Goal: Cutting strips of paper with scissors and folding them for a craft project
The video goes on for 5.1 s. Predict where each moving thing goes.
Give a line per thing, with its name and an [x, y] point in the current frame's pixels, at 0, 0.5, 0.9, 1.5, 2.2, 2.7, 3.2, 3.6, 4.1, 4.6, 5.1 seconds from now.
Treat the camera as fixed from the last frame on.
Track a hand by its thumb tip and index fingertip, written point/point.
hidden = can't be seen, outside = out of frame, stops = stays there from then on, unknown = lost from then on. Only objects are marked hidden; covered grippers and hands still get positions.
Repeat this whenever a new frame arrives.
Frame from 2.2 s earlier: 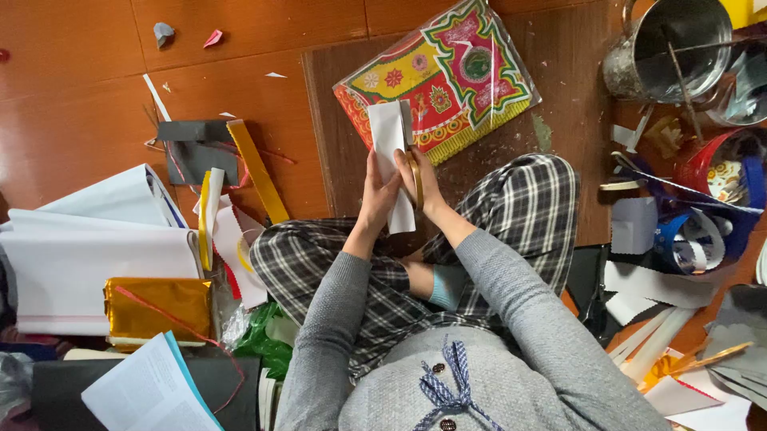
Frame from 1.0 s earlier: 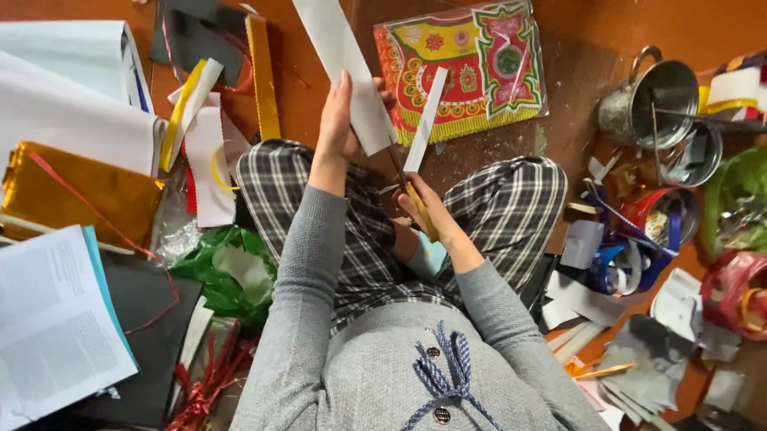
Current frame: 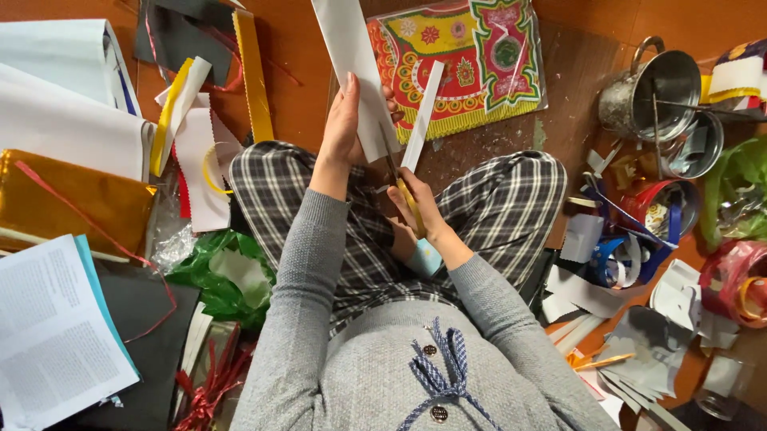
gold-handled scissors: [400, 183] [400, 180] [409, 175] [414, 169] [416, 164] [421, 152] [422, 141] [433, 143] [443, 152] [433, 160] [576, 179]
wide folded white paper: [354, 72] [351, 65] [383, 83] [396, 95] [392, 115] [401, 128] [403, 136] [401, 144] [406, 151] [418, 151] hidden
left hand: [352, 75]/[366, 81] [354, 81]/[356, 78] [389, 92]/[390, 102] [408, 106]/[407, 116] [396, 93]/[396, 107] [407, 95]/[405, 111] [408, 102]/[406, 116] [410, 111]/[409, 110] [418, 103]/[431, 115] [419, 95]/[427, 92] [420, 125]/[414, 136]
right hand: [386, 185]/[392, 188] [385, 186]/[393, 174] [391, 174]/[396, 168] [399, 167]/[399, 167] [401, 159]/[401, 165] [406, 145]/[405, 153] [410, 135]/[404, 141] [418, 123]/[411, 128] [433, 129]/[433, 124] [416, 166]/[425, 127] [565, 193]/[590, 175]

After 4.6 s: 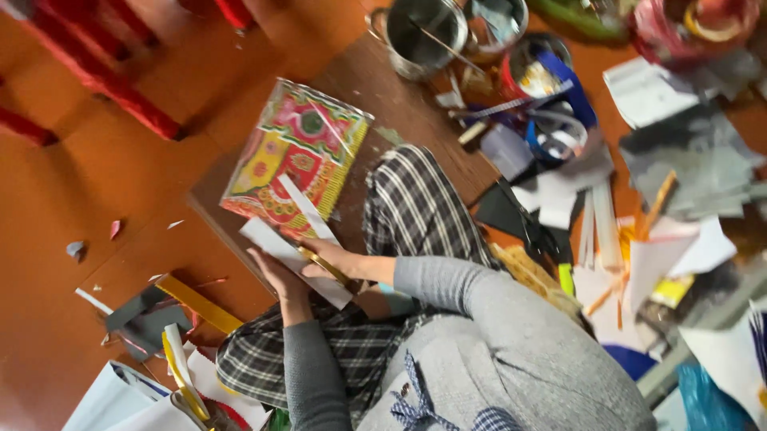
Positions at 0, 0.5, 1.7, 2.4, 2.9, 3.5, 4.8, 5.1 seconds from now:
gold-handled scissors: [309, 255] [431, 142] [341, 257] [342, 291] [320, 305] [297, 263] [318, 298] [316, 297]
wide folded white paper: [295, 261] hidden [451, 169] stops
bunch of thin white paper strips: hidden [301, 264] [288, 305] [291, 323] [284, 342] [304, 308] [235, 269] [249, 274]
left hand: [249, 241]/[266, 222] [285, 242]/[289, 252] [281, 284]/[276, 278] [278, 304]/[270, 298] [272, 330]/[266, 324] [321, 337]/[316, 322] [237, 267]/[239, 254] [236, 271]/[239, 258]
right hand: [297, 275]/[284, 243] [438, 156]/[434, 131] [338, 280]/[331, 257] [341, 311]/[327, 291] [326, 326]/[314, 311] [305, 292]/[281, 260] [313, 322]/[310, 294] [310, 319]/[307, 292]

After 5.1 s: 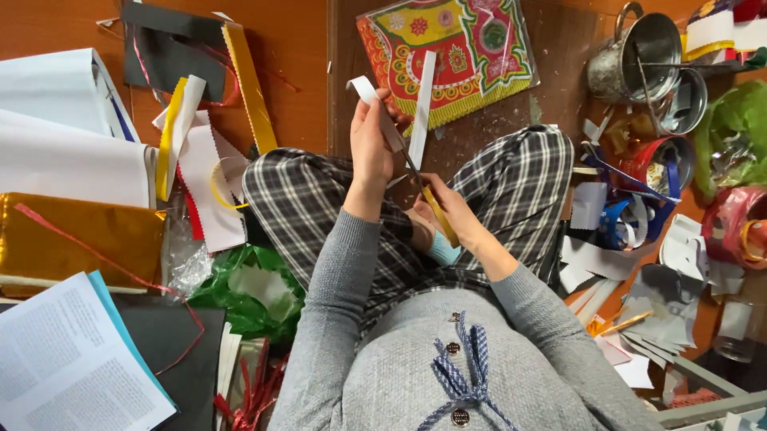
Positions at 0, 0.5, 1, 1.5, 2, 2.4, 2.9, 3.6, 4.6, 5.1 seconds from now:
gold-handled scissors: [423, 188] [422, 183] [419, 184] [422, 184] [420, 185] [421, 184] [419, 183] [440, 178] [474, 147] [422, 186]
bunch of thin white paper strips: [379, 113] [386, 121] [384, 109] [388, 110] [390, 121] [394, 133] [403, 157] [436, 165] [471, 115] [360, 79]
left hand: [374, 99]/[385, 90] [378, 106]/[393, 100] [376, 102]/[393, 103] [384, 106]/[399, 107] [383, 105]/[399, 109] [380, 103]/[396, 107] [384, 106]/[399, 110] [436, 118]/[430, 123] [458, 140]/[453, 157] [357, 81]/[368, 80]
right hand: [407, 202]/[411, 177] [406, 194]/[413, 176] [405, 192]/[410, 184] [407, 193]/[413, 177] [401, 195]/[410, 176] [417, 187]/[413, 171] [409, 190]/[411, 173] [420, 180]/[426, 170] [455, 144]/[464, 124] [410, 202]/[408, 180]

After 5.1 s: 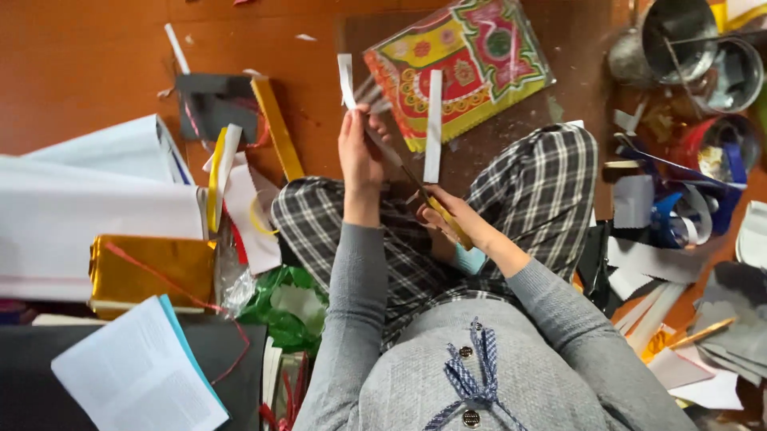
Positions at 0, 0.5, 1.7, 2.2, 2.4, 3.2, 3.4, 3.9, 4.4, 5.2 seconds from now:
gold-handled scissors: [428, 198] [432, 190] [417, 199] [416, 196] [417, 192] [424, 193] [424, 189] [434, 184] [437, 184] [437, 178]
bunch of thin white paper strips: [358, 108] [349, 116] [356, 119] [367, 123] [366, 121] [389, 150] [397, 154] [411, 144] [418, 144] [427, 147]
left hand: [356, 110]/[366, 108] [342, 114]/[354, 110] [345, 117]/[363, 117] [346, 118]/[365, 121] [352, 116]/[368, 121] [362, 114]/[373, 121] [371, 116]/[384, 127] [399, 115]/[394, 121] [410, 121]/[408, 125] [416, 126]/[412, 131]
right hand: [417, 214]/[415, 194] [423, 199]/[418, 186] [399, 214]/[410, 198] [402, 209]/[410, 189] [399, 206]/[410, 185] [419, 202]/[415, 183] [414, 197]/[413, 175] [421, 197]/[420, 171] [422, 187]/[426, 168] [420, 182]/[433, 178]

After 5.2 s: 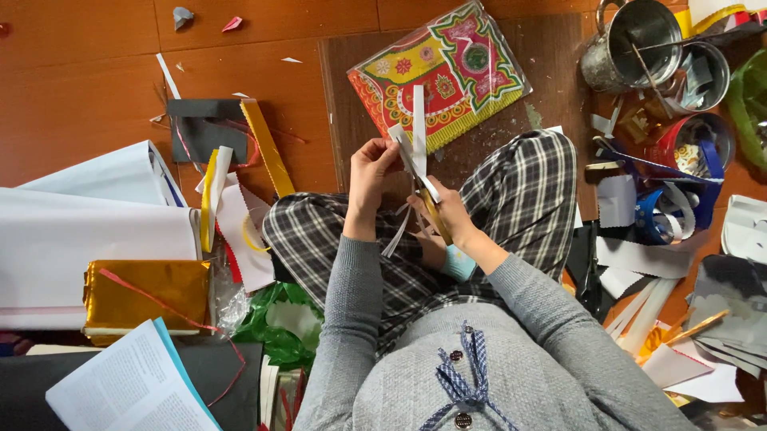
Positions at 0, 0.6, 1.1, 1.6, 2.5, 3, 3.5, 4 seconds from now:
gold-handled scissors: [423, 190] [427, 203] [431, 193] [472, 171] [475, 150] [469, 156] [466, 159] [463, 172]
narrow white paper strip: [419, 132] [419, 132] [419, 132] [419, 132] [419, 132] [420, 145] [423, 154] [346, 215]
bunch of thin white paper strips: [410, 162] [414, 164] [403, 146] [422, 188] [281, 139] [282, 146] stops
left hand: [399, 142]/[395, 147] [395, 143]/[393, 145] [370, 130]/[361, 132] [453, 185]/[450, 178] [278, 156]/[274, 157] [433, 112]/[409, 93] [423, 112]/[419, 116] [354, 194]/[352, 196]
right hand: [407, 195]/[419, 191] [409, 203]/[418, 188] [422, 204]/[427, 175] [450, 185]/[456, 164] [456, 169]/[459, 152] [451, 170]/[452, 155] [451, 169]/[449, 158] [450, 181]/[451, 171]

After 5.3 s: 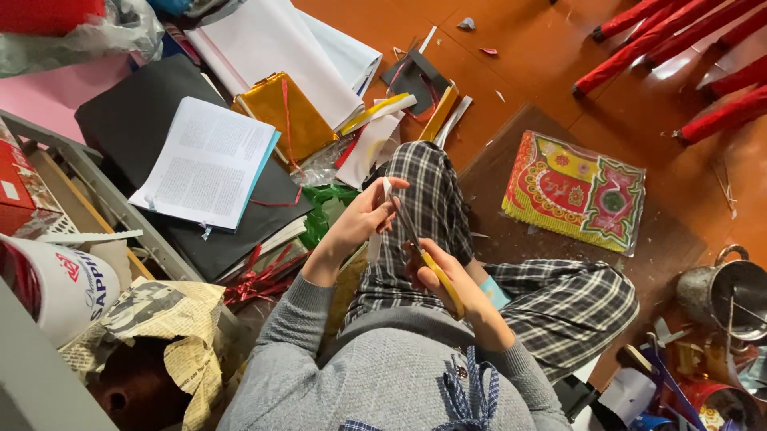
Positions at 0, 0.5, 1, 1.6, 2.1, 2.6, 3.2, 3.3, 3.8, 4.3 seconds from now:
gold-handled scissors: [423, 253] [429, 249] [434, 253] [479, 226] [457, 241] [420, 252] [422, 253] [420, 244] stops
narrow white paper strip: [382, 213] [399, 211] [411, 225] [441, 244] [391, 138] [394, 162] [391, 153] [400, 150] [404, 165] [406, 183]
left hand: [398, 200]/[407, 180] [406, 229]/[415, 207] [412, 211]/[412, 233] [422, 250]/[431, 248] [389, 162]/[402, 165] [389, 160]/[403, 161] [382, 153]/[400, 158] [394, 160]/[412, 166] stops
right hand: [415, 272]/[401, 250] [433, 272]/[402, 249] [451, 253]/[409, 260] [447, 242]/[461, 218] [437, 253]/[440, 229] [405, 264]/[409, 239] [405, 260]/[413, 247] [406, 251]/[412, 239] [406, 248]/[413, 237] [406, 250]/[414, 244]

